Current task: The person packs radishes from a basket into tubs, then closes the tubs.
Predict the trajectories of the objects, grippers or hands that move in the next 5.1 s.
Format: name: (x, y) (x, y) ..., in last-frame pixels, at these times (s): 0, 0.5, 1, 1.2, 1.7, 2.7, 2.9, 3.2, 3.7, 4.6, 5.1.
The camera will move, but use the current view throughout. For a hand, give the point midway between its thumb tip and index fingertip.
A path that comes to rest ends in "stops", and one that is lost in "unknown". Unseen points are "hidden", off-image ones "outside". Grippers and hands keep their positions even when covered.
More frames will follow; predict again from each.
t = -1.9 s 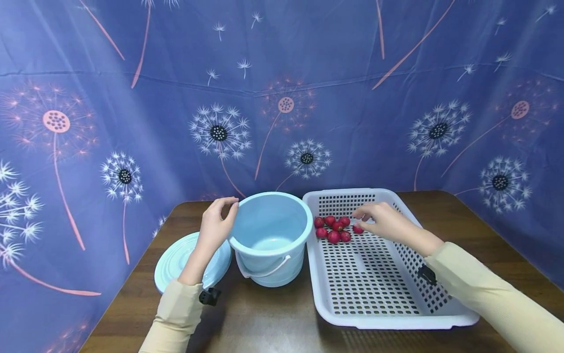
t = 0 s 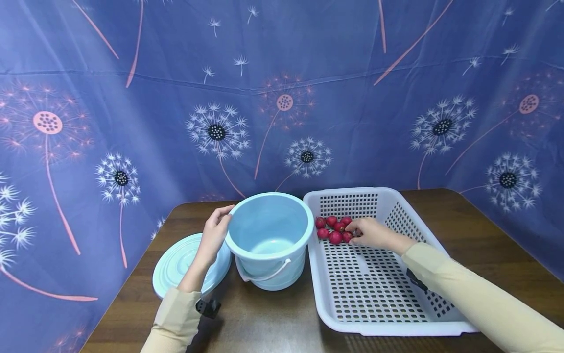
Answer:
red radish: (347, 236) (347, 236) (348, 232) (347, 227) (347, 220) (337, 202) (331, 199) (320, 196) (300, 198) (275, 205) (266, 211)
right hand: (354, 240) (353, 241) (355, 235) (354, 231) (353, 222) (342, 203) (337, 200) (325, 197) (304, 200) (279, 207) (269, 214)

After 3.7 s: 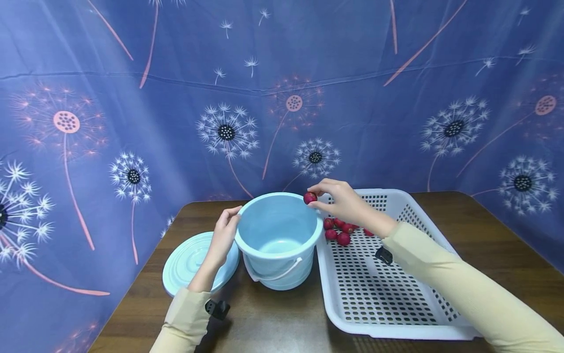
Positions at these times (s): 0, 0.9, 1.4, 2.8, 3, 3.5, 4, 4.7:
red radish: (309, 198) (285, 205) (276, 210) hidden hidden hidden hidden hidden
right hand: (313, 200) (288, 207) (278, 214) (278, 215) (277, 211) (294, 201) (319, 204) (337, 217)

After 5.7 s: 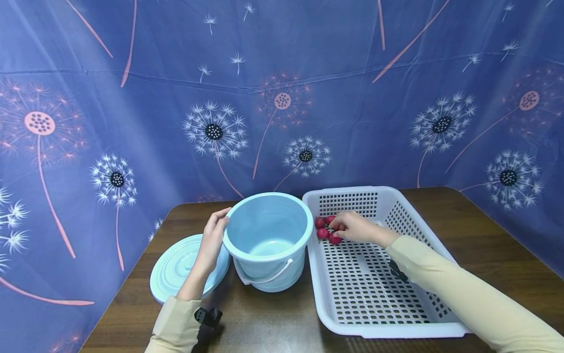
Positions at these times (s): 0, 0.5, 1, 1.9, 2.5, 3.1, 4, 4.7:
red radish: (335, 238) (335, 238) (336, 238) (334, 236) (332, 230) (329, 218) (316, 199) (293, 200)
right hand: (339, 233) (340, 239) (341, 242) (339, 238) (337, 232) (334, 220) (321, 199) (298, 200)

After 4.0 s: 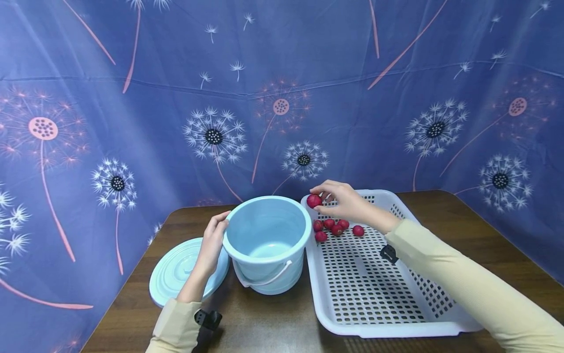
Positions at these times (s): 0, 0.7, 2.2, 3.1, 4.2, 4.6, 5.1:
red radish: (314, 201) (292, 202) (260, 212) (262, 222) hidden hidden hidden
right hand: (319, 202) (296, 203) (264, 214) (265, 222) (263, 220) (265, 214) (290, 200)

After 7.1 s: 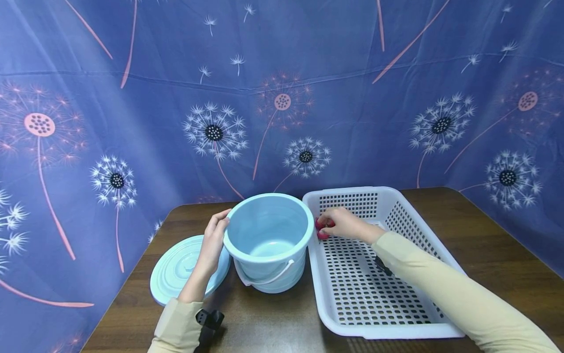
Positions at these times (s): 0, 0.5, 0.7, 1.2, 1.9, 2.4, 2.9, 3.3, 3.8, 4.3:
red radish: (323, 234) (322, 233) (322, 234) (323, 237) (324, 239) (323, 235) (321, 226) (322, 219) (319, 210) (311, 196)
right hand: (326, 229) (328, 235) (328, 236) (328, 240) (328, 242) (328, 238) (326, 228) (328, 221) (323, 213) (315, 197)

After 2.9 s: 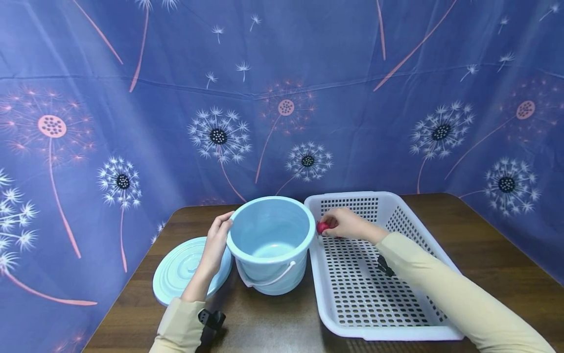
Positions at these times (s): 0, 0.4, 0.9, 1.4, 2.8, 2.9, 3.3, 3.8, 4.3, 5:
red radish: (323, 228) (323, 222) (321, 213) (313, 199) (279, 199) (277, 200) (267, 206) (261, 214) (261, 221) (291, 250)
right hand: (328, 231) (329, 224) (325, 216) (317, 200) (283, 200) (280, 202) (269, 208) (263, 216) (263, 224) (263, 223)

